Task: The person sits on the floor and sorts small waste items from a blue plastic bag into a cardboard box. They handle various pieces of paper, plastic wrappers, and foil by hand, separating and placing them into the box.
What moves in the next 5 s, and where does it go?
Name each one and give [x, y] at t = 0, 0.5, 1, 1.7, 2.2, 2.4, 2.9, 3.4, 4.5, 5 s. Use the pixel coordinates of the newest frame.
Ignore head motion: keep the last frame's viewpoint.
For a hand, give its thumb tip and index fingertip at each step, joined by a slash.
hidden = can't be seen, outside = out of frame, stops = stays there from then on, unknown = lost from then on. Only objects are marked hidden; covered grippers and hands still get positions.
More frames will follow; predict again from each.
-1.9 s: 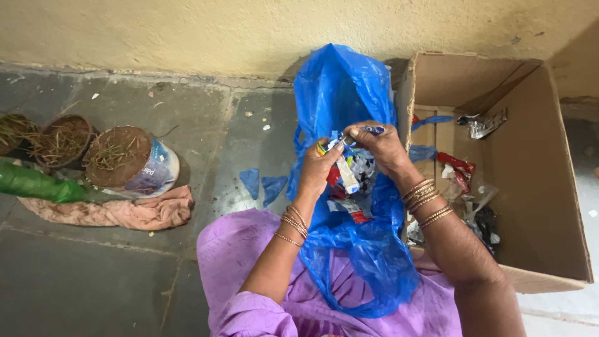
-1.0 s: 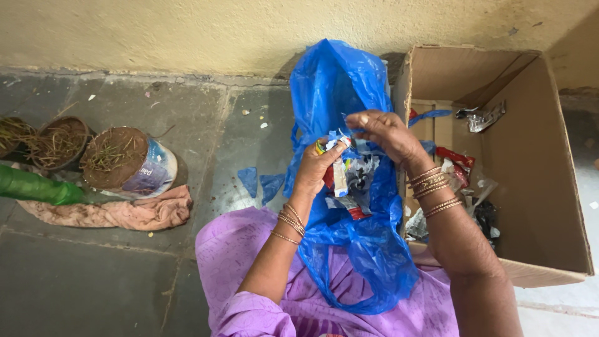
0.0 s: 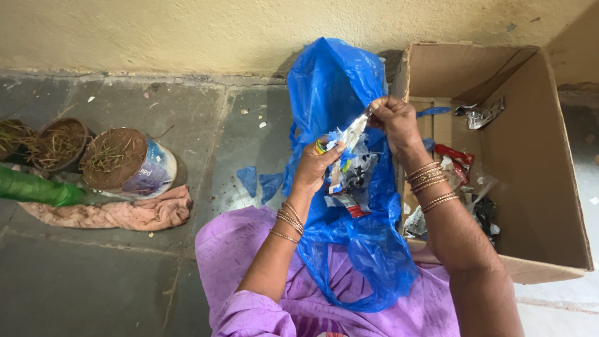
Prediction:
yellow-green foil wrapper: [321, 146] [324, 148] [326, 148] [327, 148] [330, 150] [335, 155] [320, 144] [324, 147] [314, 143] [308, 140]
long silver foil wrapper strip: [354, 131] [358, 122] [360, 153] hidden hidden hidden hidden hidden hidden hidden
blue and white plastic scrap: hidden hidden hidden [337, 142] [347, 136] [371, 101] [358, 119] [346, 131] [338, 133] [343, 91]
white and blue wrapper strip: hidden hidden [337, 179] [329, 182] [330, 186] [330, 188] [321, 173] [335, 182] [318, 181] [318, 179]
left hand: [342, 148]/[341, 141] [343, 151]/[344, 144] [345, 153]/[345, 148] [347, 152]/[347, 146] [348, 156]/[348, 152] [352, 165]/[352, 163] [337, 147]/[338, 144] [342, 150]/[342, 132] [334, 140]/[331, 138] [328, 139]/[323, 133]
right hand: [373, 103]/[371, 108] [381, 99]/[380, 97] [358, 118]/[350, 114] [345, 131]/[342, 129] [361, 111]/[358, 112] [405, 84]/[407, 89] [382, 96]/[380, 92] [365, 109]/[360, 107] [340, 134]/[338, 121] [362, 107]/[359, 100]

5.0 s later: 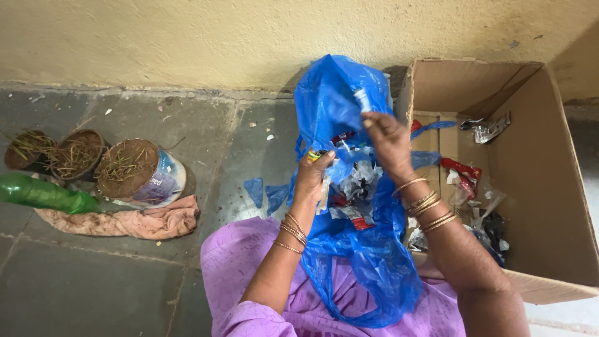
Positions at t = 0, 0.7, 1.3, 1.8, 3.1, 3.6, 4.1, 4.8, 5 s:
yellow-green foil wrapper: [314, 155] [316, 159] [317, 158] [320, 158] [313, 158] [326, 161] [333, 164] [330, 163] [327, 162]
blue and white plastic scrap: [348, 109] [345, 133] [353, 143] hidden hidden hidden hidden hidden hidden
white and blue wrapper strip: [324, 194] [321, 193] [320, 194] [330, 196] [373, 114] hidden hidden hidden hidden
small white paper piece: hidden hidden hidden hidden [328, 165] [340, 176] [344, 183] [342, 181] [341, 179]
left hand: [333, 154]/[329, 148] [333, 156]/[331, 158] [334, 155]/[334, 158] [336, 155]/[333, 150] [326, 151]/[323, 146] [343, 161]/[341, 163] [350, 167]/[348, 167] [347, 163]/[347, 165] [344, 161]/[345, 162]
right hand: [367, 124]/[364, 118] [370, 127]/[369, 122] [377, 136]/[370, 128] [347, 169]/[339, 154] [376, 124]/[374, 122] [359, 146]/[352, 134] [343, 160]/[343, 150] [369, 135]/[368, 118] [355, 146]/[349, 143]

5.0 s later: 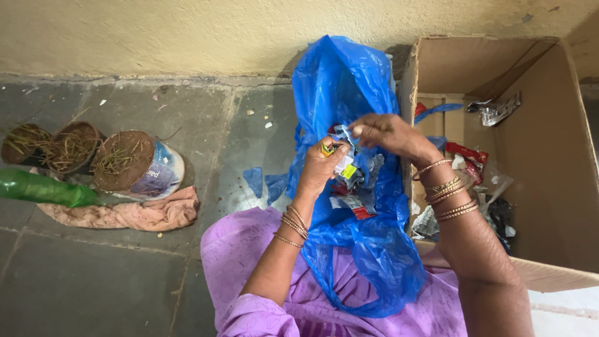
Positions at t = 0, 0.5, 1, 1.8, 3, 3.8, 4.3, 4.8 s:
yellow-green foil wrapper: [328, 149] [331, 153] [329, 151] [331, 152] [335, 153] [337, 140] [333, 137] [335, 133]
thin white scrap strip: hidden [338, 116] [370, 93] hidden hidden hidden hidden hidden
small white paper piece: [343, 166] [345, 170] [343, 166] [344, 168] [335, 156] [340, 161] [331, 168] [328, 170]
left hand: [346, 147]/[347, 149] [350, 152]/[349, 153] [346, 149]/[348, 148] [346, 150]/[344, 144] [332, 138]/[334, 137] [337, 145]/[338, 135] [331, 140]/[331, 133] [329, 140]/[328, 137]
right hand: [357, 131]/[351, 129] [347, 146]/[340, 137] [371, 111]/[367, 109] [345, 148]/[343, 144] [345, 159]/[348, 165] [355, 126]/[353, 128] [354, 134]/[350, 129] [358, 126]/[356, 120]

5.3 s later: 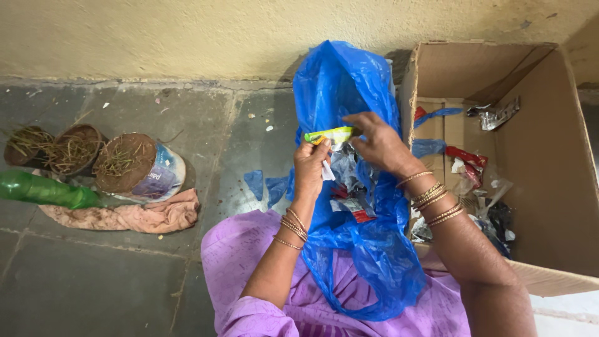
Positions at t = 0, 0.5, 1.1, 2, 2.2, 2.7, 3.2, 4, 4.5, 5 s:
yellow-green foil wrapper: [329, 136] [326, 134] [326, 140] [351, 131] [339, 141] stops
small white paper piece: [328, 170] [326, 171] [332, 175] [327, 174] [329, 171] [335, 156] [342, 141] [331, 138] [349, 135] [352, 135]
left hand: [328, 141]/[327, 138] [323, 138]/[323, 135] [336, 147]/[332, 130] [318, 138]/[325, 136] [316, 138]/[324, 136] [324, 140]/[327, 137] [331, 142]/[335, 147] [328, 143]/[332, 147] [339, 145]/[332, 155] [340, 148]/[335, 156]
right hand: [352, 141]/[346, 118] [346, 139]/[337, 132] [345, 148]/[336, 134] [372, 126]/[365, 120] [354, 141]/[348, 136] [340, 156]/[337, 158] [348, 137]/[351, 130] [347, 141]/[339, 138] [351, 142]/[346, 136] [362, 124]/[363, 120]

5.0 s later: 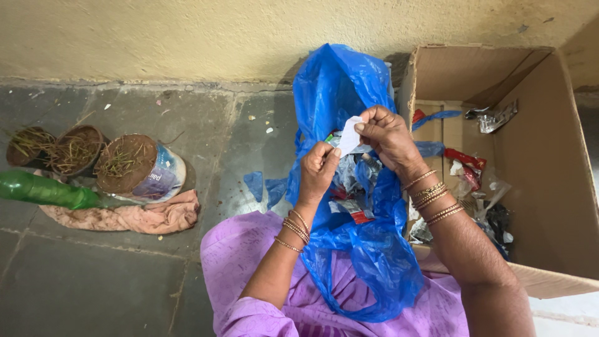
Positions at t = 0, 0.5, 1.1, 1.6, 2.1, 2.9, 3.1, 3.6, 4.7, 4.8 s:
small white paper piece: [350, 136] [355, 130] [336, 165] stops
bunch of paper and plastic scraps: hidden hidden [435, 228] [435, 228] [440, 234] [450, 244] [444, 253] [433, 255] [428, 215] [429, 193]
left hand: [338, 149]/[333, 157] [331, 148]/[331, 149] [272, 210]/[265, 197] [268, 215]/[262, 204] [265, 214]/[261, 205] [264, 213]/[261, 205] [264, 212]/[261, 205] [268, 214]/[266, 206] stops
right hand: [360, 125]/[361, 121] [362, 121]/[364, 117] [438, 106]/[435, 97] [385, 188]/[388, 188] [389, 244]/[391, 239] [431, 219]/[448, 203] [424, 233]/[438, 236] [384, 245]/[393, 243] [406, 221]/[413, 216] [418, 196]/[419, 192]

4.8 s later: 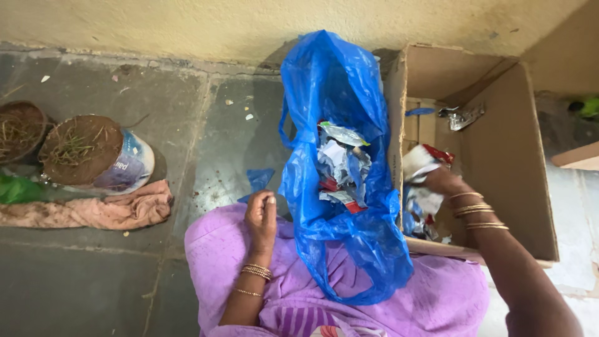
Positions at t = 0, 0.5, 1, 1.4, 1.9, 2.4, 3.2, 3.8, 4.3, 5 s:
bunch of paper and plastic scraps: [421, 178] [464, 144] [375, 177] [363, 162] [351, 161] [400, 148] [392, 161] [351, 159] [336, 157] [333, 155]
white paper scrap: hidden hidden hidden hidden hidden hidden hidden [355, 181] [367, 173] [382, 148]
left hand: [272, 199]/[272, 194] [336, 209]/[323, 183] [356, 191]/[347, 155] [362, 178]/[356, 168] [329, 165]/[334, 159] [394, 141]/[399, 133] [377, 161]/[387, 146] [334, 148]/[339, 152] [319, 150]/[321, 141] [318, 149]/[320, 141]
right hand: [407, 181]/[407, 177] [471, 133]/[463, 126] [377, 176]/[377, 167] [354, 184]/[357, 163] [348, 194]/[346, 164] [418, 178]/[429, 145] [455, 163]/[449, 148] [359, 198]/[363, 178] [388, 175]/[383, 174] [361, 222]/[361, 191]

